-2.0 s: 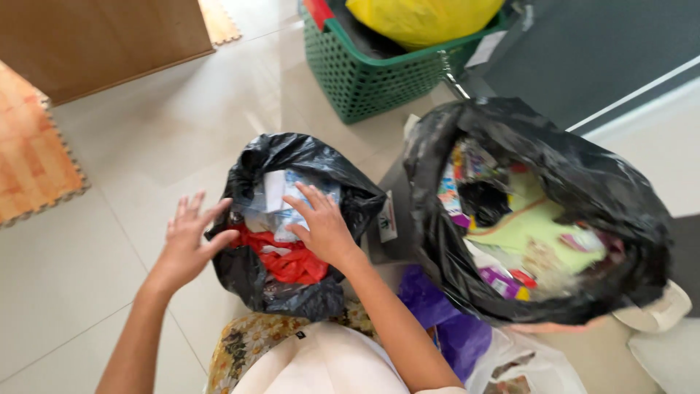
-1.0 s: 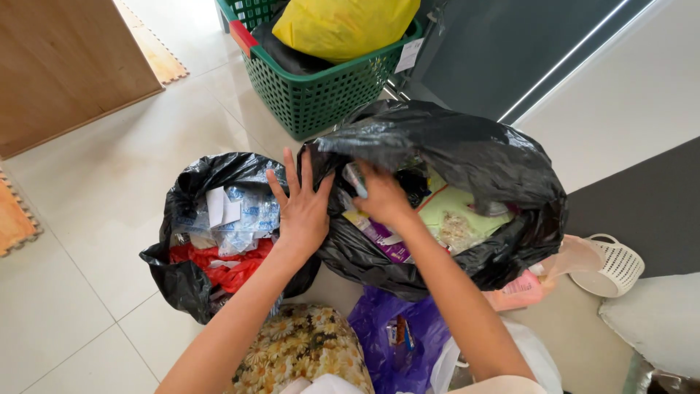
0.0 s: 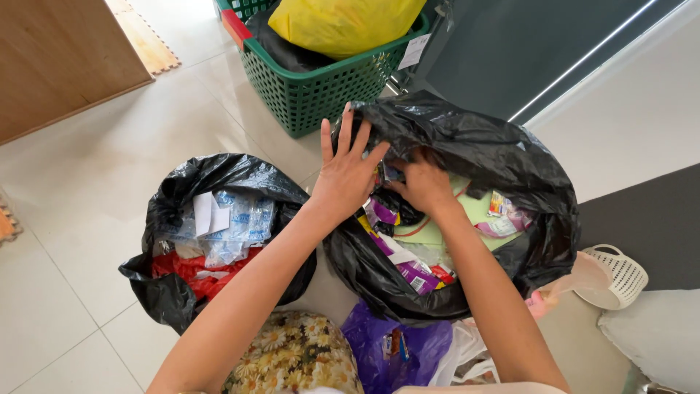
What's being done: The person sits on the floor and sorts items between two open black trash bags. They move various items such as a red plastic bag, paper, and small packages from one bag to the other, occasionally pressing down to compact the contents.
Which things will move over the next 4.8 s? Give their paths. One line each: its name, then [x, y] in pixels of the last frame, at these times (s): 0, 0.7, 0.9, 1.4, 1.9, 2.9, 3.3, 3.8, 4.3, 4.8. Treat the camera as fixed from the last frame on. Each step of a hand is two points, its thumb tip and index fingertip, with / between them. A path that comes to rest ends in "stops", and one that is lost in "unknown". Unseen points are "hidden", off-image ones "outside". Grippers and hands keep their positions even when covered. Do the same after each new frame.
small black trash bag: [219, 241] [219, 241] [219, 241] [219, 241] [219, 241] [234, 246] [241, 249] [228, 244] stops
bunch of printed foil sachets: [413, 167] [379, 177] [391, 196] [417, 182] [426, 181] [193, 284] [200, 287] [196, 283] [189, 278] [189, 278]
left hand: [369, 179]/[382, 146] [344, 226]/[355, 186] [332, 241]/[336, 203] [261, 270]/[246, 235] [230, 304]/[215, 276] [163, 318]/[133, 279] [184, 310]/[146, 273] [242, 274]/[225, 234] [342, 229]/[348, 187] [342, 228]/[328, 175]
right hand: [390, 189]/[392, 164] [381, 209]/[375, 180] [395, 200]/[393, 187] [427, 187]/[427, 181] [434, 176]/[442, 178] [198, 316]/[184, 281] [203, 311]/[191, 279] [352, 260]/[344, 232] [368, 198]/[380, 150] [359, 244]/[356, 209]

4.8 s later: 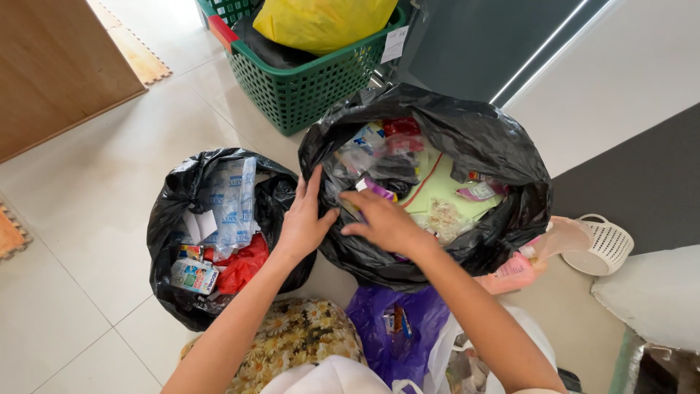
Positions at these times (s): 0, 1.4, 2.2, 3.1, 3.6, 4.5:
purple and yellow wrapper: hidden [383, 225] [429, 242] [434, 247] [427, 244] [406, 181]
white and blue Klin sachet: hidden hidden [377, 163] [377, 163] [368, 182] [375, 180]
left hand: [334, 214]/[317, 163] [323, 194]/[336, 130] [323, 195]/[324, 142] [312, 187]/[338, 181] [354, 238]/[357, 220] [361, 210]/[360, 189]
right hand: [352, 226]/[347, 193] [350, 205]/[347, 162] [404, 194]/[393, 182] [417, 208]/[394, 173] [375, 180]/[368, 170] [402, 167]/[395, 142]

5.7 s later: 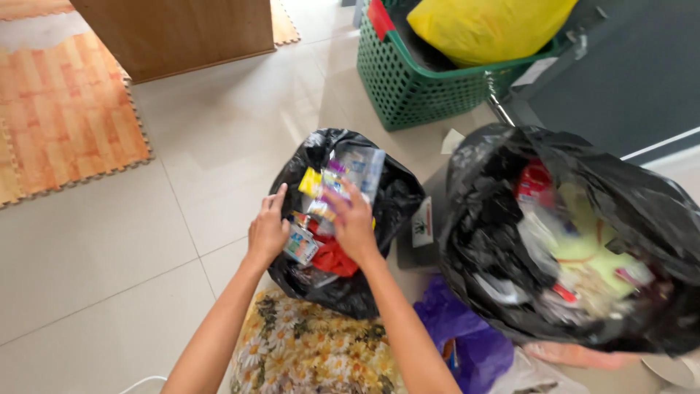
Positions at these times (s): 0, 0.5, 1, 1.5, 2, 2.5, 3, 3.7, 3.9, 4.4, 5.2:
small black trash bag: [345, 219] [325, 208] [333, 212] [322, 216] [326, 206] [335, 215] [344, 211] stops
purple and yellow wrapper: [326, 188] [307, 205] [294, 212] [307, 194] [307, 194] [299, 206] [320, 202] stops
white and blue Klin sachet: [328, 195] [307, 208] [309, 202] [318, 190] [327, 180] stops
crumpled black plastic bag: [498, 243] [498, 243] [498, 243] [498, 243] [498, 243] [498, 243] [498, 243] [498, 243] [490, 202] [521, 208] [509, 166]
small clear plastic pouch: [538, 235] [538, 235] [538, 235] [538, 235] [538, 235] [538, 235] [538, 235] [538, 235] [532, 220] [588, 198] [672, 221]
left hand: [285, 221]/[281, 185] [251, 208]/[243, 177] [293, 217]/[292, 195] [361, 246]/[368, 209] [353, 226]/[358, 201] [267, 194]/[277, 166] [271, 252]/[269, 201] [472, 248]/[501, 209] [463, 229]/[481, 203] [498, 229]/[517, 192] [456, 212]/[463, 186]
right hand: [332, 219]/[325, 191] [288, 246]/[296, 210] [303, 244]/[296, 223] [399, 224]/[395, 210] [379, 218]/[382, 196] [305, 226]/[312, 193] [347, 223]/[346, 198] [553, 229]/[581, 199] [516, 230]/[521, 204] [525, 234]/[544, 179] [539, 230]/[595, 177]

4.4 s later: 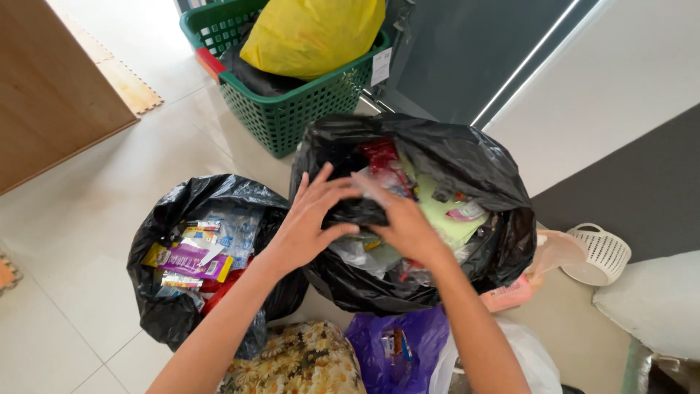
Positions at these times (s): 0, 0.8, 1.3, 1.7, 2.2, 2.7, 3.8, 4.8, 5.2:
small black trash bag: [213, 263] [213, 263] [213, 263] [213, 263] [218, 264] [206, 260] [206, 277] [209, 270] [175, 273]
crumpled black plastic bag: [352, 208] [294, 187] [89, 185] [194, 246] [185, 309] [157, 279] [157, 279] [210, 270] [179, 258]
small clear plastic pouch: [372, 188] [357, 211] [230, 163] [240, 238] hidden hidden [177, 254] [177, 272] [177, 278]
left hand: [344, 234]/[345, 195] [305, 231]/[301, 204] [56, 302]/[37, 265] [167, 324]/[174, 313] [167, 324]/[173, 326] [145, 331]/[145, 328] [274, 314]/[269, 267] [144, 294]/[147, 281] [110, 327]/[120, 306]
right hand: [365, 231]/[357, 176] [328, 237]/[323, 181] [156, 217]/[158, 182] [222, 263]/[215, 228] [222, 334]/[194, 311] [230, 294]/[213, 279] [279, 293]/[272, 271] [205, 310]/[193, 287] [173, 302]/[161, 273]

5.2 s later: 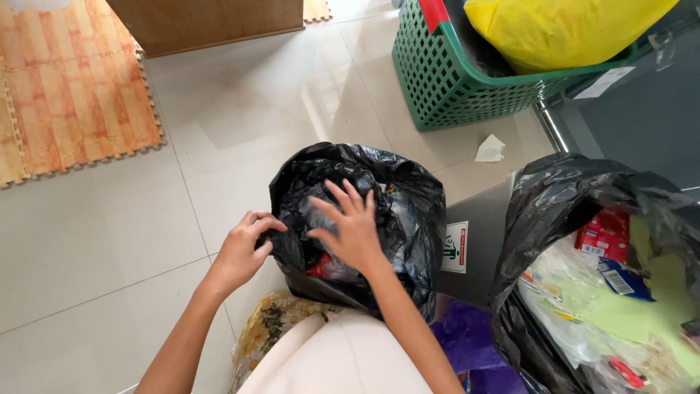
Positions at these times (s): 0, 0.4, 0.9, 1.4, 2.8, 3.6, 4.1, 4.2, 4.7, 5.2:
small black trash bag: [359, 230] [362, 234] [377, 228] stops
crumpled black plastic bag: [339, 202] [342, 219] [375, 214] stops
red wrapper with clear plastic: [604, 234] [604, 234] [604, 234] [604, 234] [604, 234] [550, 217] [520, 232] [540, 234] [631, 270] [667, 290]
left hand: [269, 241]/[284, 226] [281, 253]/[301, 231] [297, 259]/[303, 226] [489, 303]/[512, 267] [494, 256]/[531, 208] [507, 276]/[509, 262] [524, 271]/[509, 256] [517, 265]/[504, 256] [521, 270]/[534, 251] [375, 269]/[373, 252]
right hand: [313, 239]/[314, 206] [306, 250]/[301, 218] [398, 268]/[398, 240] [538, 294]/[557, 262] [554, 253]/[549, 234] [577, 243]/[585, 213] [525, 250]/[537, 204] [554, 246]/[556, 214] [644, 277]/[653, 261] [631, 283]/[657, 298]

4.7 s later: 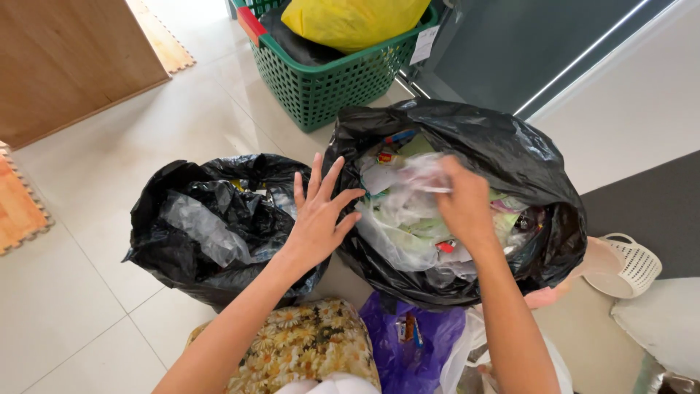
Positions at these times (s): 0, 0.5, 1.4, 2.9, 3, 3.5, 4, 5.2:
small black trash bag: [227, 230] [227, 230] [236, 243] [235, 240] [239, 240] [233, 228] stops
red wrapper with clear plastic: [418, 181] [356, 182] [236, 266] [229, 285] [230, 284] [234, 258] stops
translucent plastic bag: hidden hidden [407, 225] [407, 225] [407, 225] [407, 225] [407, 225] [441, 197]
left hand: [356, 215]/[360, 196] [257, 267]/[252, 252] [226, 324]/[230, 304] [151, 277]/[163, 240] [157, 273]/[167, 237] [221, 278]/[218, 244] [336, 257]/[347, 222] [390, 210]/[394, 173]
right hand: [438, 183]/[436, 168] [372, 185]/[385, 188] [258, 302]/[228, 293] [234, 291]/[215, 254] [239, 286]/[219, 254] [262, 273]/[251, 252] [434, 217]/[423, 192] [465, 168]/[453, 160]

